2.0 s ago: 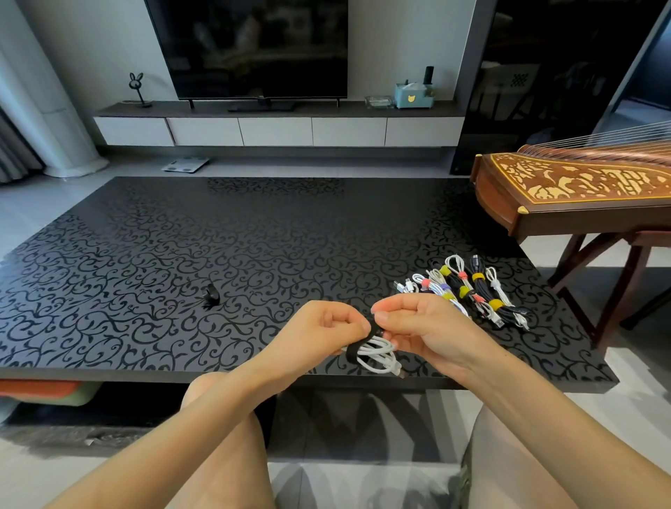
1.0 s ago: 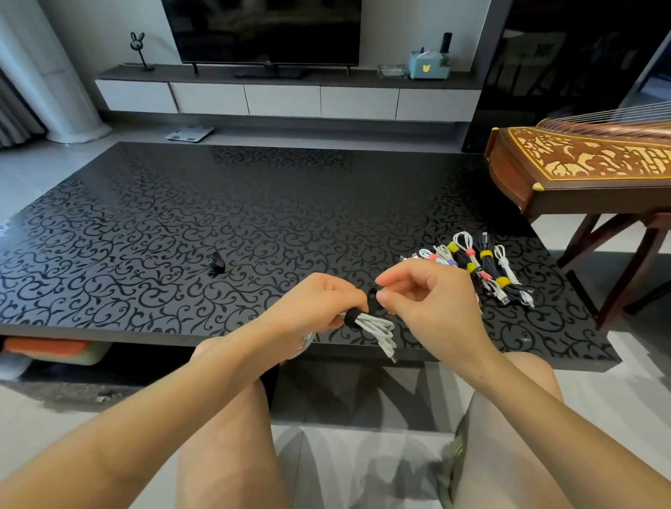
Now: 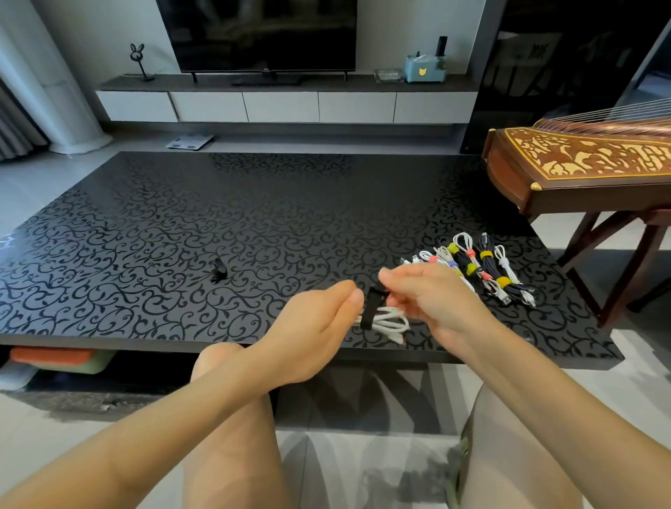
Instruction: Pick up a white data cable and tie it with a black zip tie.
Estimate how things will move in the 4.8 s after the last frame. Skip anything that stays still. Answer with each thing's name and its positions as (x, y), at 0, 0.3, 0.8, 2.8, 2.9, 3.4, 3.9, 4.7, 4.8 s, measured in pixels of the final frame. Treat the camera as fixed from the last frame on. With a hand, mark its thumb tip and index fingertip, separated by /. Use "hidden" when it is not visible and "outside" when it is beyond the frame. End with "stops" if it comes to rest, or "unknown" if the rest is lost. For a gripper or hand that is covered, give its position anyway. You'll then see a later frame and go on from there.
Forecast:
white data cable: (362, 319) (392, 324) (396, 297) (364, 266) (344, 277) (337, 276) (306, 283) (347, 273) (341, 269)
black cable tie: (370, 307) (377, 304) (382, 280) (359, 269) (361, 259) (365, 272) (390, 272) (375, 236) (370, 232)
left hand: (362, 289)/(344, 318) (377, 324)/(366, 352) (378, 295)/(373, 316) (360, 268)/(363, 277) (351, 257)/(352, 268) (345, 256)/(347, 267) (377, 275)/(366, 294) (381, 233)/(389, 243) (375, 230)/(381, 240)
right hand: (374, 273)/(378, 289) (353, 231)/(367, 250) (371, 205)/(377, 224) (385, 254)/(375, 262) (386, 266)/(379, 275) (394, 315)/(407, 321) (385, 282)/(402, 278) (384, 244)/(367, 244) (383, 242)/(370, 249)

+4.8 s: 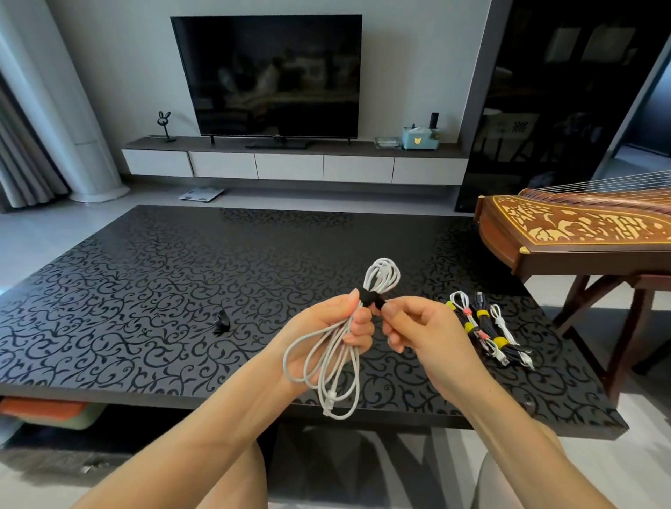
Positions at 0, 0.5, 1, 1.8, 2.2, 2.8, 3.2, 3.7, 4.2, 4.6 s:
white data cable: (344, 334) (361, 341) (363, 322) (374, 316) (408, 326) (283, 298) (192, 305) (216, 309) (290, 327) (337, 332)
black cable tie: (370, 298) (378, 321) (384, 314) hidden hidden (309, 316) (303, 327) (294, 340) (284, 355) (323, 368)
black cable tie: (221, 323) (221, 323) (221, 323) (221, 323) (221, 323) (221, 323) (221, 323) (234, 300) (318, 311) (385, 310)
left hand: (374, 300)/(380, 307) (359, 339)/(369, 336) (361, 329)/(378, 324) (374, 326)/(392, 329) (396, 344)/(395, 335) (297, 299)/(305, 298) (213, 295)/(198, 307) (233, 309)/(223, 314) (318, 323)/(315, 326) (365, 336)/(360, 337)
right hand: (382, 306)/(370, 312) (385, 334)/(381, 357) (385, 321)/(375, 327) (399, 299)/(408, 344) (421, 298)/(428, 332) (295, 325)/(290, 318) (304, 344)/(310, 342) (306, 349)/(308, 349) (323, 316)/(315, 317) (399, 295)/(396, 293)

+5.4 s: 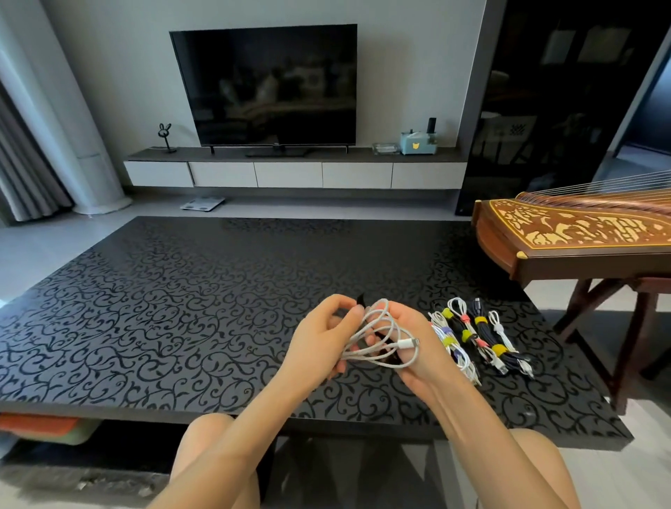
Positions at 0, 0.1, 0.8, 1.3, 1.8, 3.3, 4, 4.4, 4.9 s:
white data cable: (362, 344) (364, 341) (352, 323) (370, 332) (371, 339) (358, 343) (370, 314) (373, 340) (387, 313)
black cable tie: hidden hidden hidden hidden hidden (346, 357) (354, 363) (359, 366) hidden
black cable tie: (365, 313) (365, 310) (378, 339) (389, 310) (394, 313) (381, 319) (380, 315) (388, 316) (397, 310)
left hand: (360, 304)/(364, 314) (358, 301)/(366, 313) (341, 303)/(348, 318) (365, 309)/(370, 316) (377, 314)/(385, 308) (392, 339)/(392, 341) (363, 320)/(362, 325) (382, 321)/(387, 337) (395, 307)/(393, 310)
right hand: (367, 315)/(364, 323) (368, 313)/(360, 316) (384, 363)/(366, 350) (390, 307)/(384, 325) (393, 309)/(383, 296) (405, 284)/(398, 289) (410, 307)/(415, 321) (395, 322)/(386, 340) (398, 325)/(407, 345)

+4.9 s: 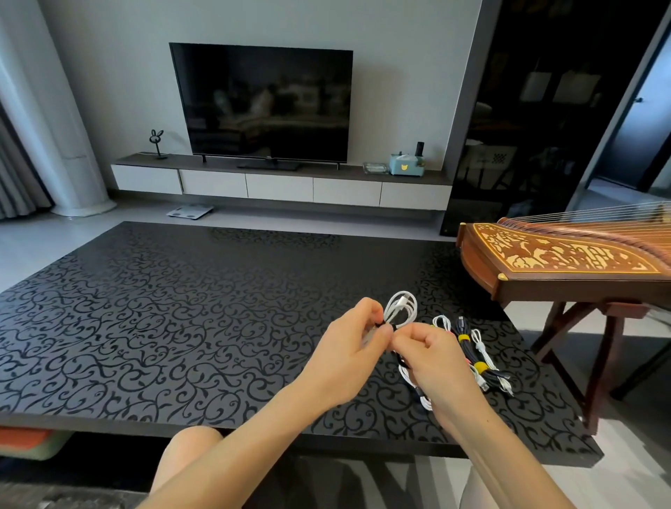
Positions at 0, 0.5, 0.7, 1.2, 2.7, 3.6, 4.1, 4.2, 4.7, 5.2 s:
white data cable: (380, 327) (395, 318) (392, 313) (373, 341) (363, 380) (381, 384) (375, 400) (374, 403) (370, 417) (393, 351)
black cable tie: hidden hidden hidden (356, 363) (339, 399) (390, 387) (387, 401) (386, 404) (383, 416) (385, 404)
black cable tie: (389, 325) (394, 327) (393, 317) (393, 319) (385, 367) hidden hidden hidden hidden (390, 341)
left hand: (388, 322)/(385, 325) (391, 316)/(385, 326) (373, 320)/(383, 321) (388, 309)/(395, 340) (377, 361)/(380, 377) (391, 383)/(378, 382) (384, 400)/(374, 416) (387, 409)/(376, 428) (379, 404)/(371, 419) (364, 317)/(361, 319)
right hand: (389, 340)/(398, 359) (395, 337)/(398, 348) (397, 330)/(418, 348) (397, 330)/(403, 349) (395, 386)/(387, 384) (372, 371)/(377, 377) (381, 390)/(374, 409) (385, 394)/(378, 409) (385, 412)/(392, 406) (402, 396)/(417, 403)

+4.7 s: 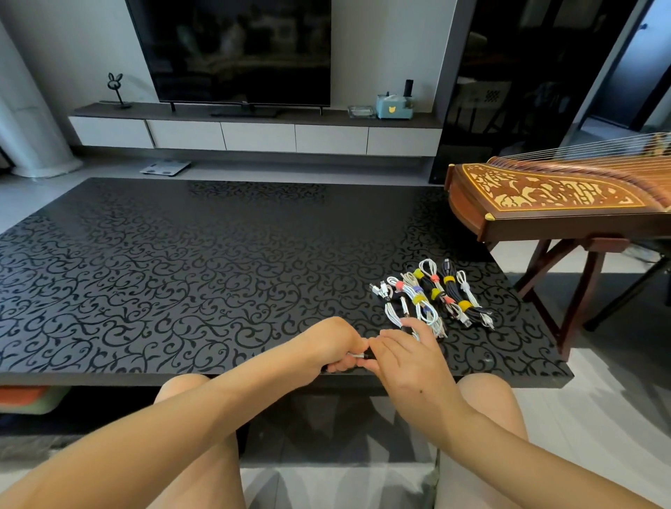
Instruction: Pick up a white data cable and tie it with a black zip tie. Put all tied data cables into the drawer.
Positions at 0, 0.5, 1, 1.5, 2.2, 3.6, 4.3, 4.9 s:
white data cable: (356, 356) (379, 296) (365, 301) (371, 304) (371, 304) (371, 304) hidden hidden
black cable tie: (368, 354) (371, 343) (373, 334) (375, 327) (375, 327) (375, 327) hidden hidden
black cable tie: hidden (375, 285) (369, 294) (363, 303) (363, 303) (363, 303) hidden hidden
bunch of tied data cables: (431, 297) (431, 297) (431, 297) (431, 297) hidden (433, 297) (407, 302) (337, 309)
black coffee table drawer: (42, 449) (42, 449) (42, 449) (42, 449) (71, 438) (155, 435) stops
left hand: (363, 343)/(355, 357) (347, 260)/(345, 263) (227, 312)/(237, 302) (123, 456)/(125, 450) (120, 471)/(122, 462) (358, 306)/(359, 315) (404, 280)/(407, 290) (348, 291)/(351, 294)
right hand: (368, 349)/(376, 344) (387, 336)/(401, 340) (358, 321)/(366, 318) (215, 366)/(222, 354) (202, 372)/(208, 342) (416, 297)/(424, 299) (410, 297)/(412, 295) (342, 314)/(346, 288)

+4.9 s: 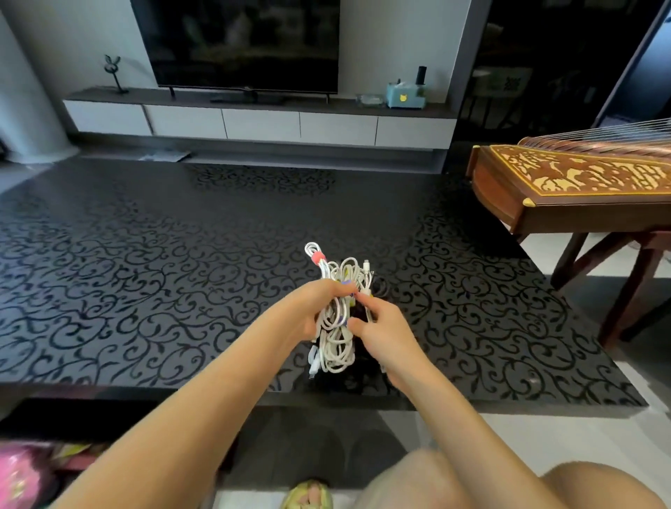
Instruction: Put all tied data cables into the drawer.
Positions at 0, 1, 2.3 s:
bunch of tied data cables: (340, 310) outside outside
left hand: (355, 288)/(357, 291) outside outside
right hand: (346, 317)/(352, 283) outside outside

